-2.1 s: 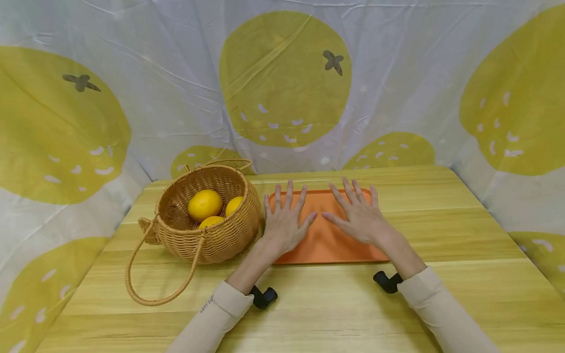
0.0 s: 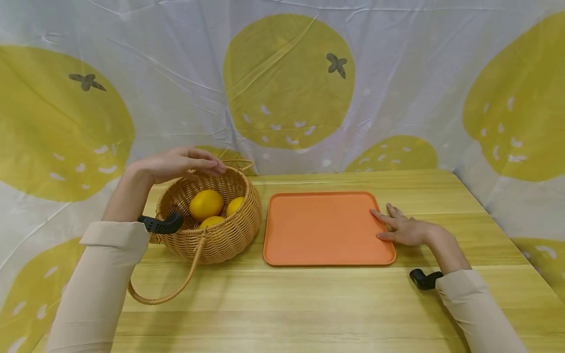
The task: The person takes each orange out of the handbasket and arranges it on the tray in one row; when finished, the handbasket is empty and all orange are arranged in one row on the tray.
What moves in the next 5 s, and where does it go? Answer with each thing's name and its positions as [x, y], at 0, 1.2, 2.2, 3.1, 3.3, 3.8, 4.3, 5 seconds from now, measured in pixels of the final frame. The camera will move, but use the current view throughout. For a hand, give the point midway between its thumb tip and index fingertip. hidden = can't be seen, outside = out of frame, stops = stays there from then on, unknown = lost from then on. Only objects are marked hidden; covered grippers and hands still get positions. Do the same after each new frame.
orange: [206, 205] [210, 206] [211, 206] [209, 189] [211, 179] [243, 175] [283, 191] [296, 202]
left hand: [214, 167] [213, 200] [217, 204] [216, 185] [218, 176] [249, 167] [285, 180] [295, 191]

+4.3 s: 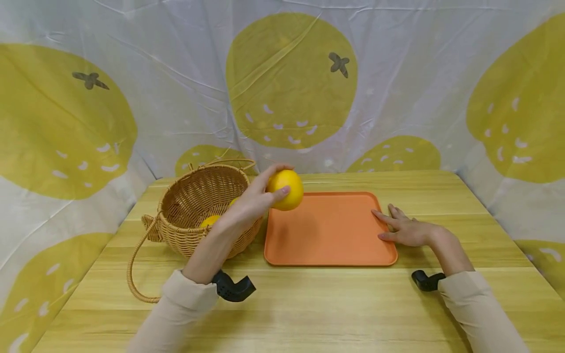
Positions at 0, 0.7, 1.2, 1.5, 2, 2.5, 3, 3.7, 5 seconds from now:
orange: [285, 189] [297, 201] [291, 200] [290, 197] [285, 197] [285, 197] [284, 197] [282, 195] [280, 199]
left hand: [286, 179] [297, 191] [293, 189] [292, 190] [285, 187] [282, 185] [282, 186] [281, 184] [284, 137]

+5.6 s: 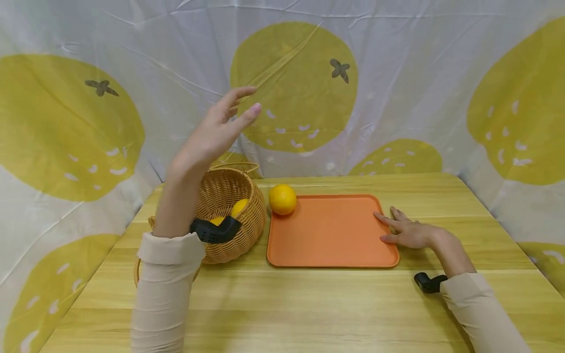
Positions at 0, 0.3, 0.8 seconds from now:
left hand: [253, 98] [245, 118] [227, 151]

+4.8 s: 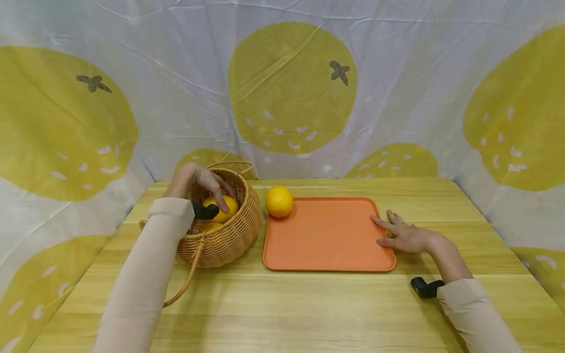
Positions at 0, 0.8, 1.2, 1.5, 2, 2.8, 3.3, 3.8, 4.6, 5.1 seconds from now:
orange: [221, 208] [216, 194] [219, 180] [227, 185] [266, 203] [318, 202] [316, 204] [320, 206] [312, 201] [313, 202]
left hand: [225, 206] [230, 191] [229, 170] [235, 172] [272, 190] [318, 190] [318, 194] [316, 200] stops

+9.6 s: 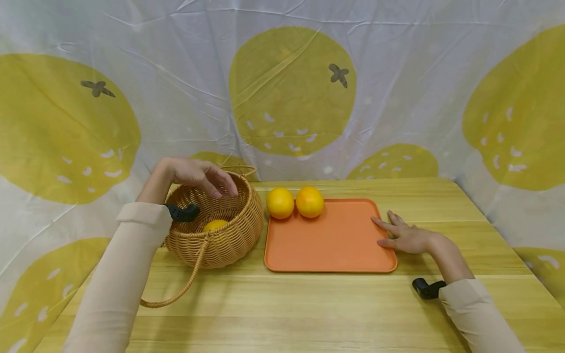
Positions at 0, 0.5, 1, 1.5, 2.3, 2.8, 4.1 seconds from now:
left hand: [222, 196] [218, 214] [218, 221] [217, 221] [216, 221] [213, 223] [220, 219]

